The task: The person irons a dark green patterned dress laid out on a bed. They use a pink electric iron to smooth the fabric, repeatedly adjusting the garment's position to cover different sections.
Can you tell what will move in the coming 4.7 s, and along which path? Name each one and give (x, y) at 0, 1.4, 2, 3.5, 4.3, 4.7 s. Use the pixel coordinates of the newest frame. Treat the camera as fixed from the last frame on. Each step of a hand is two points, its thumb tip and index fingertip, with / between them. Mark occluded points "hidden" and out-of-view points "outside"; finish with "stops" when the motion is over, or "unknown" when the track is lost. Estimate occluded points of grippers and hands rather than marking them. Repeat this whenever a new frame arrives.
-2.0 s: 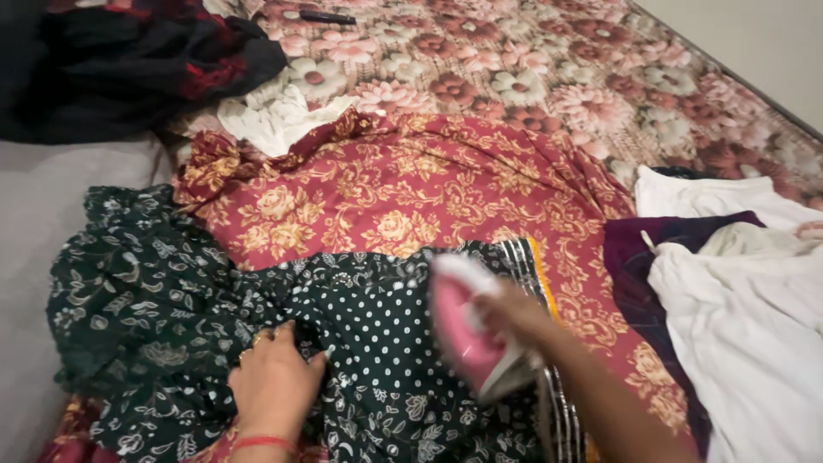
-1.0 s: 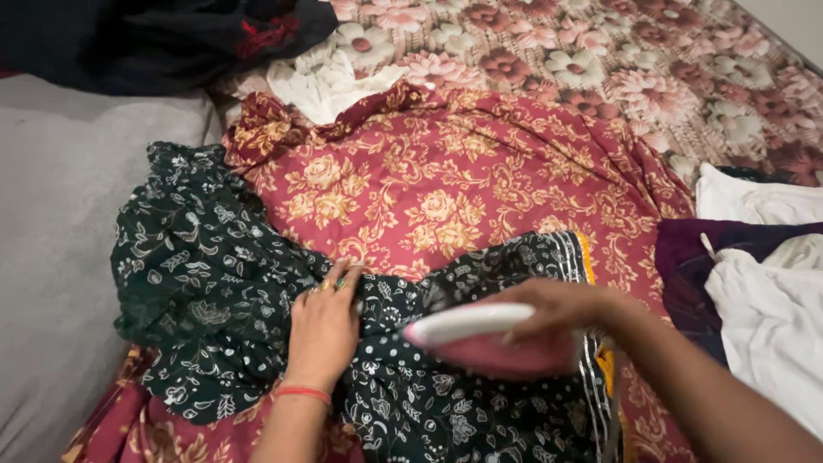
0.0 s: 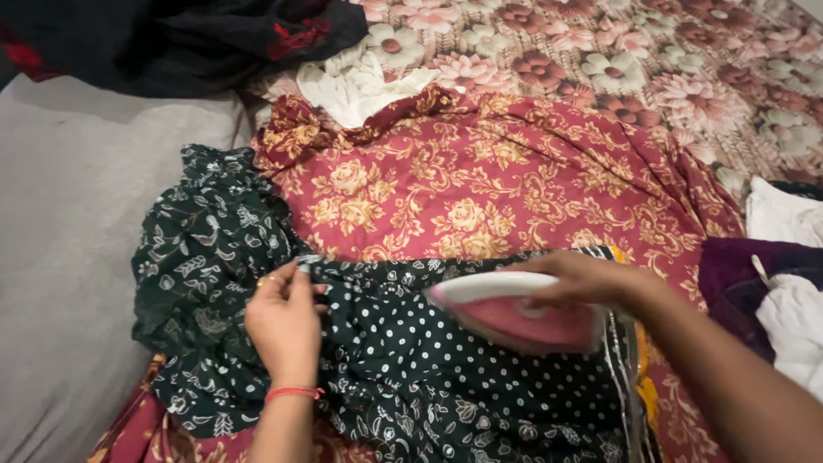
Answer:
pink and white electric iron: (521, 313) (419, 271) (591, 309) (444, 286) (777, 395) (759, 388)
dark green patterned dress with yellow trim: (360, 328) (346, 302) (381, 295) (361, 289) (389, 309) (421, 328)
left hand: (302, 268)/(304, 260) (399, 325)/(369, 331) (403, 355)/(374, 325) (382, 331)/(365, 293) (480, 423)/(459, 335) (411, 319)/(397, 276)
right hand: (523, 309)/(501, 275) (432, 263)/(422, 245) (590, 272)/(596, 284) (433, 253)/(444, 254) (695, 401)/(715, 383) (575, 417)/(614, 355)

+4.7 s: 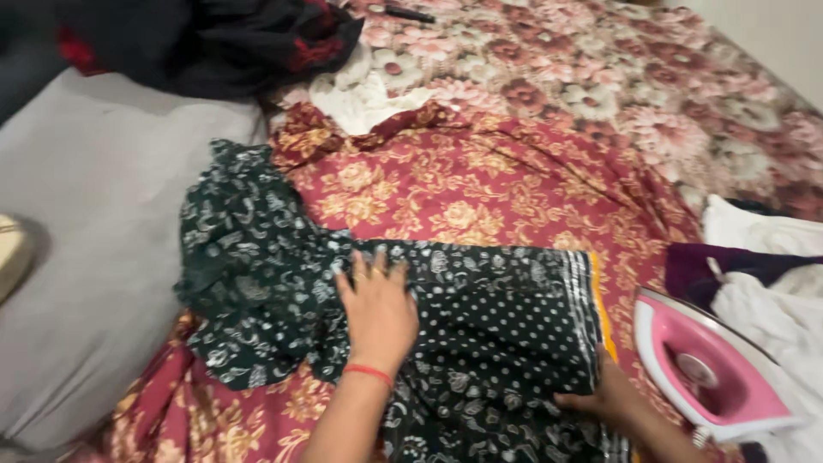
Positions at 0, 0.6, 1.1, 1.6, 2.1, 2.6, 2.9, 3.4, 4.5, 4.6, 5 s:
dark green patterned dress with yellow trim: (418, 315) (398, 309) (420, 224) (407, 225) (412, 228) (407, 229) (416, 268) (420, 270) (432, 271) (437, 269) (424, 256)
left hand: (410, 303)/(398, 265) (344, 267)/(317, 241) (429, 286)/(412, 258) (333, 294)/(320, 273) (347, 268)/(297, 230) (398, 268)/(394, 281) (363, 263)/(361, 260) (328, 267)/(278, 247) (365, 233)/(354, 233) (369, 234)/(362, 229) (437, 316)/(436, 284)
right hand: (556, 401)/(591, 347) (643, 338)/(637, 315) (633, 193)/(656, 156) (541, 251)/(538, 233) (567, 291)/(568, 259) (441, 269)/(429, 261) (452, 324)/(443, 303) (581, 285)/(570, 265) (574, 321)/(556, 302) (578, 320)/(558, 296) (639, 224)/(660, 199)

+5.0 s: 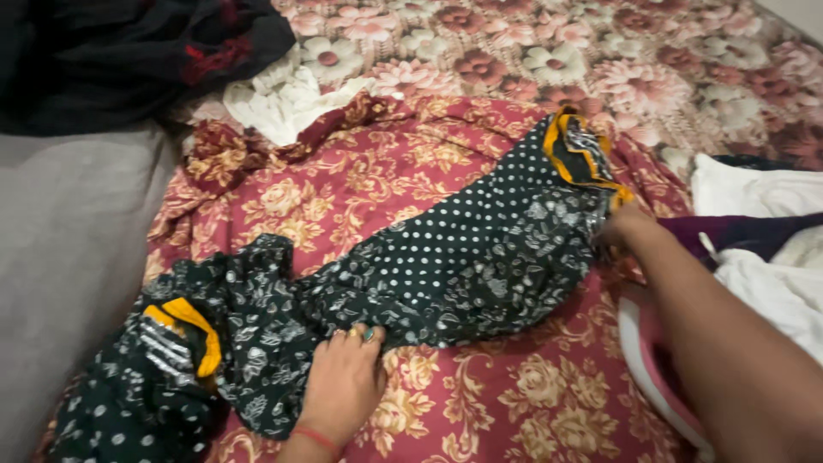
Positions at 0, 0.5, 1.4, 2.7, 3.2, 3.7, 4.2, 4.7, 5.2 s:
dark green patterned dress with yellow trim: (366, 296) (377, 325) (402, 324) (458, 296) (444, 296) (446, 298) (443, 294) (407, 326) (401, 321)
left hand: (386, 370)/(382, 329) (376, 437)/(383, 421) (354, 253)/(344, 245) (463, 209)/(451, 218) (436, 179)/(436, 190) (431, 190)/(406, 191) (408, 170)/(399, 172) (360, 307)/(335, 297) (299, 320)/(295, 298)
right hand: (614, 219)/(635, 186) (661, 203)/(669, 189) (487, 304)/(514, 271) (495, 304)/(527, 276) (495, 304)/(526, 276) (494, 305)/(523, 276) (495, 306)/(525, 276) (490, 304)/(525, 272) (466, 419)/(454, 404)

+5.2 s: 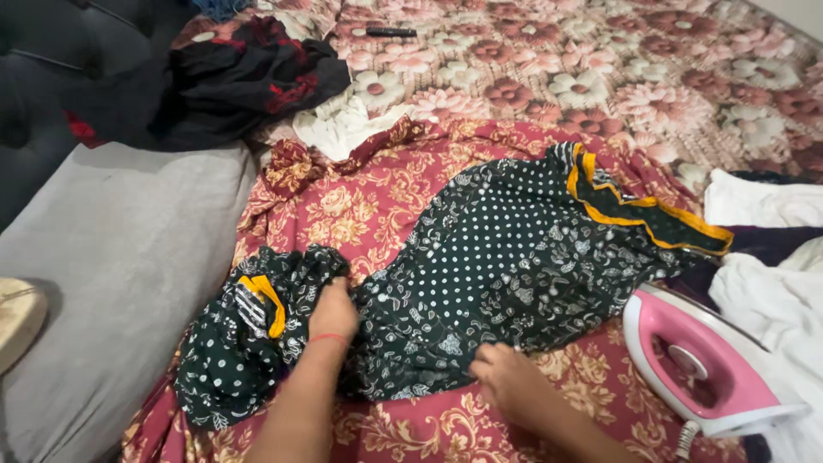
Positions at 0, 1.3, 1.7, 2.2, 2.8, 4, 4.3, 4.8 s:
pink and white electric iron: (701, 360) (492, 299) (441, 363) (418, 347) (403, 281) (408, 325) (394, 289) (546, 299)
dark green patterned dress with yellow trim: (431, 302) (414, 307) (436, 278) (421, 265) (443, 281) (440, 272) (441, 273) (406, 309)
left hand: (348, 298)/(345, 281) (464, 404)/(469, 392) (370, 332)/(369, 300) (349, 319)/(336, 317) (337, 312)/(330, 308) (334, 317)/(333, 304) (335, 314)/(339, 311) (327, 307)/(329, 302)
right hand: (483, 385)/(474, 373) (488, 265)/(492, 239) (438, 319)/(442, 290) (422, 311)/(428, 283) (416, 241)/(437, 223) (408, 286)/(418, 269) (383, 263)/(391, 239) (541, 283)/(546, 251)

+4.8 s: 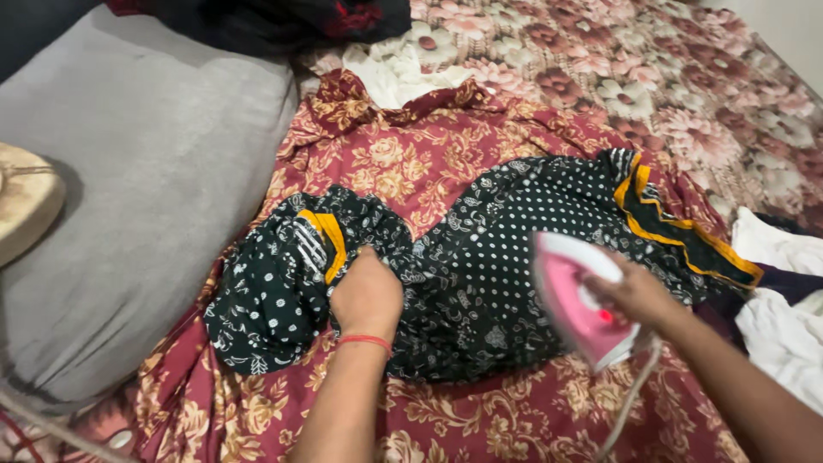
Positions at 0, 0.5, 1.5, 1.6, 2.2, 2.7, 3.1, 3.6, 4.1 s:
pink and white electric iron: (585, 300) (477, 353) (535, 335) (495, 339) (642, 313) (666, 345) (657, 282) (547, 228) (483, 245)
dark green patterned dress with yellow trim: (457, 283) (459, 269) (448, 272) (444, 259) (476, 280) (451, 286) (475, 298) (464, 313) (459, 324)
left hand: (374, 264)/(371, 259) (372, 259)/(364, 260) (341, 242)/(331, 243) (342, 242)/(333, 244) (445, 280)/(422, 254) (488, 397)/(502, 374) (509, 360)/(495, 352) (416, 313)/(417, 310) (413, 305)/(414, 298)
right hand: (582, 284)/(588, 253) (485, 349)/(466, 295) (541, 329)/(534, 290) (493, 336)/(490, 289) (644, 290)/(653, 280) (667, 313)/(665, 312) (663, 258)/(661, 229) (558, 201)/(561, 184) (496, 208)/(506, 199)

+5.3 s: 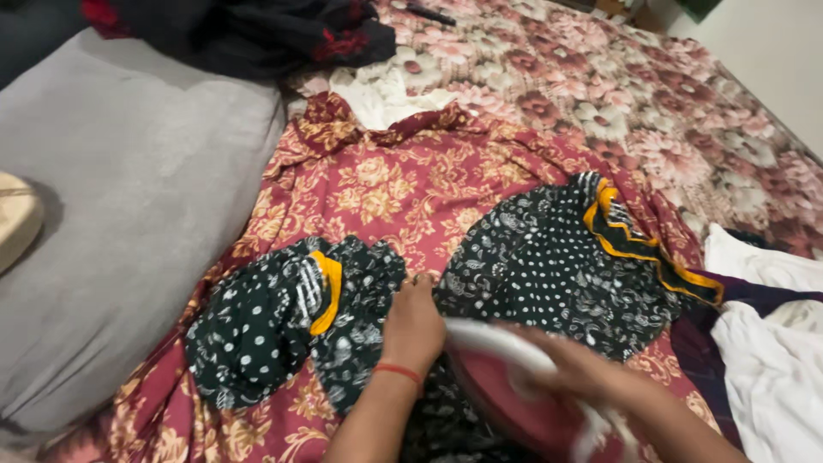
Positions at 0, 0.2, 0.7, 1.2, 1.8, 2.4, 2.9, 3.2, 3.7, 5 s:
pink and white electric iron: (527, 386) (559, 402) (562, 301) (756, 361) (731, 391) stops
dark green patterned dress with yellow trim: (469, 296) (470, 311) (464, 326) (473, 303) (505, 365) (487, 306) (554, 362) (469, 290) (442, 303) (437, 308)
left hand: (422, 302)/(424, 281) (432, 314)/(420, 293) (421, 317)/(421, 322) (447, 271)/(435, 269) (536, 341)/(538, 320) (417, 304)/(398, 293) (520, 425)/(528, 371) (370, 249)/(347, 223) (373, 299)/(312, 282) (433, 441)/(420, 419)
right hand: (524, 376)/(502, 323) (554, 398)/(537, 345) (557, 287)/(557, 248) (697, 363)/(721, 323) (548, 321)/(555, 254) (718, 229)/(729, 215) (738, 193)/(757, 166) (680, 167)/(699, 132) (533, 363)/(533, 326) (567, 365)/(555, 347)

